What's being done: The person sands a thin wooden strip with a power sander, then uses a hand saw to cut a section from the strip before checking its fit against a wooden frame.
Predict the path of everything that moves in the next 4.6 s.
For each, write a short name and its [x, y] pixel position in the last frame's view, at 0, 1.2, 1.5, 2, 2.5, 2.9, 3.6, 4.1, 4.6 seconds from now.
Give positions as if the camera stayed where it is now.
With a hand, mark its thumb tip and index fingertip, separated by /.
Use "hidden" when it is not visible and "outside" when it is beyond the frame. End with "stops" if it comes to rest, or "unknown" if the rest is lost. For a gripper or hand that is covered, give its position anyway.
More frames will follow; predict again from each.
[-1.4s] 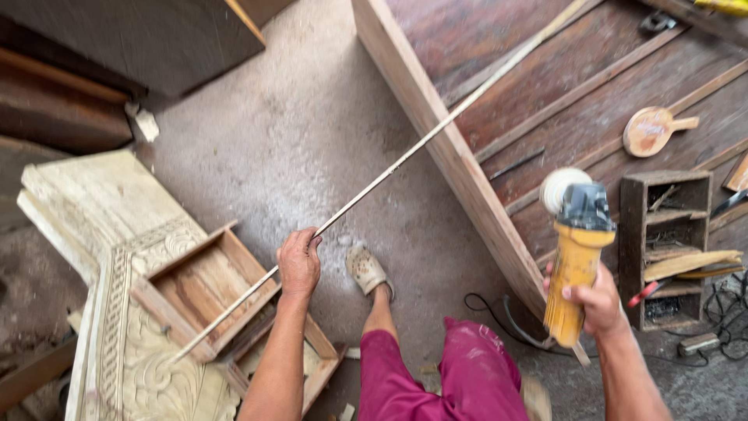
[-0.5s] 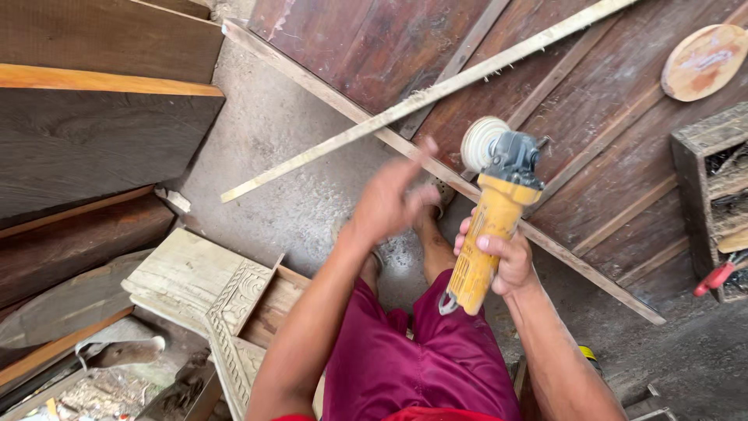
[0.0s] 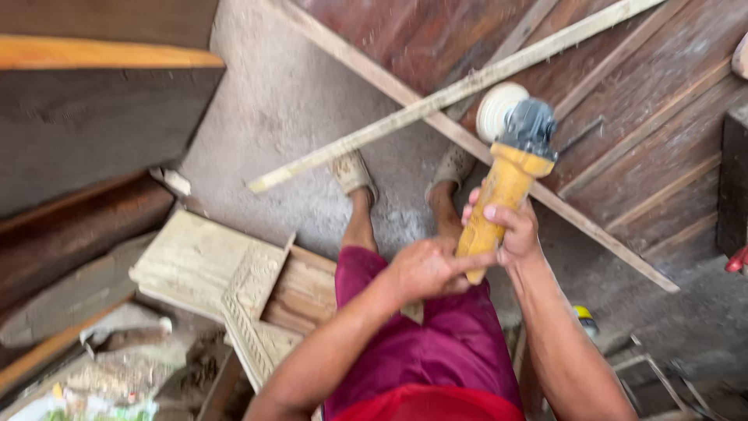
long thin pale wooden strip: [450, 95] [426, 120] [437, 116] [433, 116] [445, 110] [410, 132] [409, 133] [414, 132] [398, 141]
yellow power sander: [505, 181] [373, 217] [386, 211] [519, 143] [511, 201] [447, 206] [502, 151] [631, 98] [587, 129]
left hand: [467, 289]/[499, 270] [291, 194]/[287, 195] [292, 195]/[292, 195] [294, 193]/[295, 191] [367, 151]/[376, 129] [300, 195]/[303, 192] [289, 204]/[296, 198] [290, 204]/[294, 195] [313, 206]/[305, 211]
right hand: [491, 211]/[486, 184] [371, 245]/[376, 213] [378, 240]/[390, 214] [499, 168]/[501, 159] [493, 236]/[494, 212] [439, 241]/[443, 216] [486, 179]/[491, 166] [617, 119]/[611, 107] [580, 166]/[576, 143]

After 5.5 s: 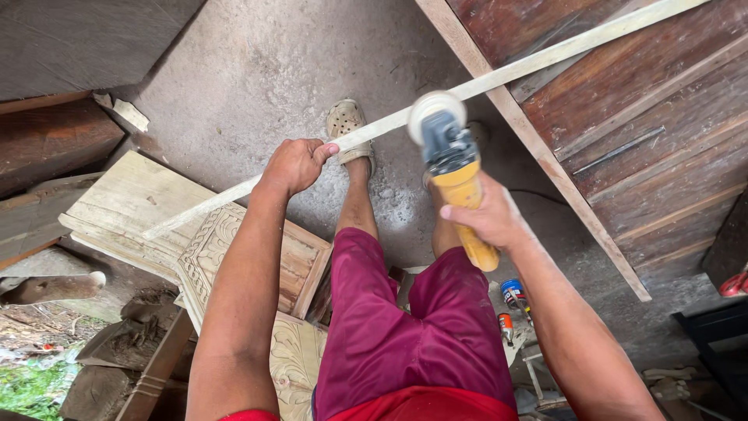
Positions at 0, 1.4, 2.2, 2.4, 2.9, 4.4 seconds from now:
long thin pale wooden strip: [403, 118] [426, 130] [419, 122] [404, 131] [408, 133] [422, 115]
yellow power sander: [456, 178] [417, 214] [557, 146] [502, 166] [653, 118] [622, 137]
left hand: [338, 145]/[325, 156] [293, 189]/[283, 199] [278, 193]/[267, 204] [257, 214]/[249, 224] [257, 222]/[249, 232] [262, 202]/[256, 217]
right hand: [448, 206]/[451, 173] [416, 244]/[425, 209] [535, 183]/[534, 149] [500, 198]/[508, 167] [621, 148]/[626, 128] [601, 168]/[599, 140]

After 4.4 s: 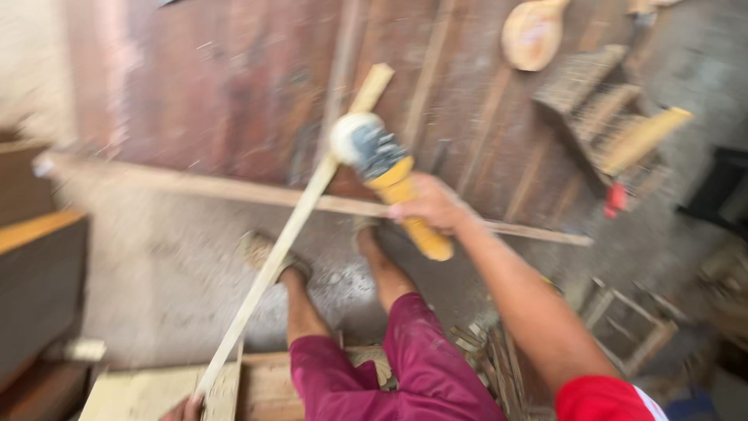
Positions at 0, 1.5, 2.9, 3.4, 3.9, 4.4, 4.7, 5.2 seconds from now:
long thin pale wooden strip: [298, 220] [292, 247] [268, 238] [294, 217] [283, 209] [300, 212] [301, 202] [294, 211]
yellow power sander: [392, 181] [337, 271] [334, 242] [407, 219] [381, 249] [312, 297] [318, 277] [359, 208]
left hand: [198, 386]/[203, 400] [207, 392]/[210, 402] [220, 299]/[225, 317] [224, 307]/[220, 325] [264, 266]/[234, 238] [225, 330]/[216, 322] stops
right hand: [391, 213]/[383, 190] [344, 299]/[334, 269] [333, 274]/[328, 245] [410, 261]/[401, 237] [384, 285]/[376, 266] [318, 327]/[313, 295] [319, 310]/[317, 280] [354, 245]/[354, 229]

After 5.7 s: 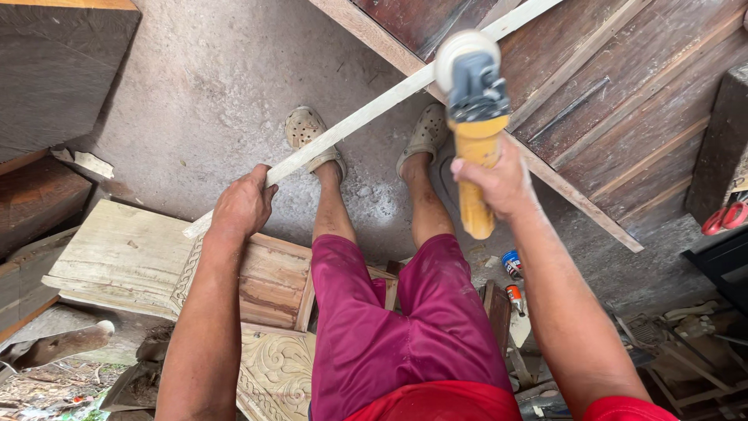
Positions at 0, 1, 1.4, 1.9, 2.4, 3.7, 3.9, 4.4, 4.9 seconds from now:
long thin pale wooden strip: [392, 99] [394, 94] [385, 95] [392, 100] [389, 97] [378, 122] [353, 138] [403, 110] [401, 108]
yellow power sander: [477, 131] [538, 100] [492, 142] [391, 192] [512, 124] [378, 209] [407, 190] [569, 103] [747, 20]
left hand: [274, 187]/[265, 179] [262, 187]/[258, 168] [261, 182]/[263, 164] [265, 180]/[272, 163] [262, 178]/[272, 161] [276, 188]/[266, 192] [279, 190]/[269, 194] [282, 196]/[275, 199] [277, 196]/[272, 197]
right hand: [458, 164]/[463, 141] [515, 131]/[517, 115] [474, 186]/[473, 161] [386, 223]/[393, 192] [497, 156]/[497, 136] [383, 243]/[390, 210] [404, 228]/[412, 199] [546, 136]/[546, 116] [728, 38]/[714, 20]

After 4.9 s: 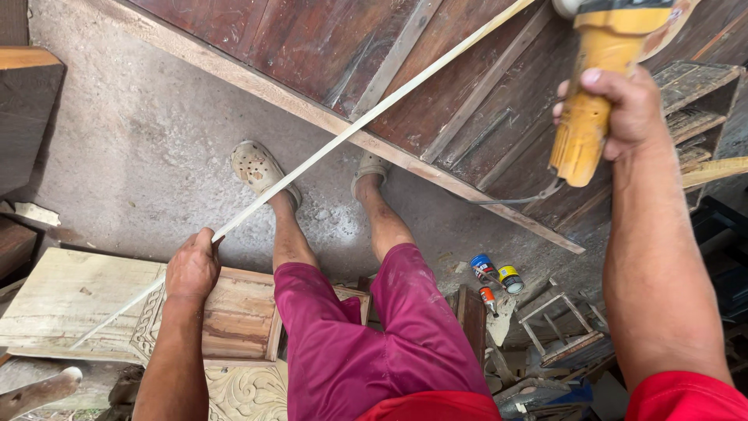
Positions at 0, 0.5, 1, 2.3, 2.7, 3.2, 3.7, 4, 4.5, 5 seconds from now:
long thin pale wooden strip: [333, 144] [320, 136] [294, 151] [270, 186] [275, 182] [286, 180] [286, 180] [285, 186] stops
yellow power sander: [602, 64] [554, 134] [356, 227] [269, 266] [331, 223] [266, 264] [276, 254] [263, 264] [337, 220] [318, 233]
left hand: [214, 242]/[209, 244] [239, 219]/[220, 202] [168, 236]/[162, 219] [172, 261]/[168, 239] [177, 258]/[171, 237] [184, 262]/[179, 240] stops
right hand: [587, 82]/[580, 62] [539, 176]/[527, 150] [357, 270]/[352, 242] [273, 301]/[283, 268] [319, 256]/[322, 227] [263, 297]/[275, 264] [274, 290]/[284, 256] [262, 297]/[276, 265] [323, 257]/[330, 230] [310, 267]/[316, 238]

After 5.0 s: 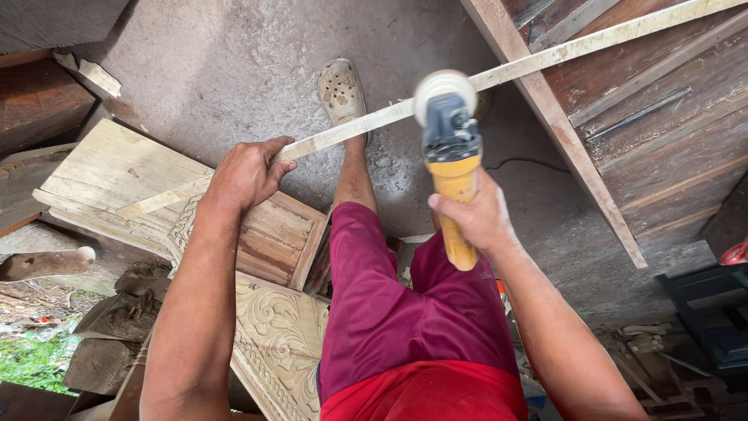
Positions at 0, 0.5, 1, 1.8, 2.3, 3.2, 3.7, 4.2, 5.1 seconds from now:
long thin pale wooden strip: [415, 106] [429, 100] [424, 110] [458, 109] [475, 90] [398, 91] [402, 92] [411, 91] [397, 108]
yellow power sander: [452, 166] [412, 180] [462, 156] [531, 164] [570, 201] [448, 150] [467, 143] [539, 118] [504, 138]
left hand: [293, 164]/[290, 140] [295, 163]/[293, 142] [302, 169]/[299, 146] [320, 176]/[309, 150] [401, 137]/[372, 116] [335, 124]/[312, 137] [336, 123]/[314, 137] [339, 127]/[317, 140] [287, 159]/[271, 171]
right hand: [434, 199]/[444, 171] [405, 219]/[408, 186] [440, 190]/[449, 165] [506, 201]/[509, 177] [548, 238]/[544, 208] [439, 191]/[449, 159] [449, 179]/[457, 151] [508, 155]/[515, 132] [485, 177]/[495, 147]

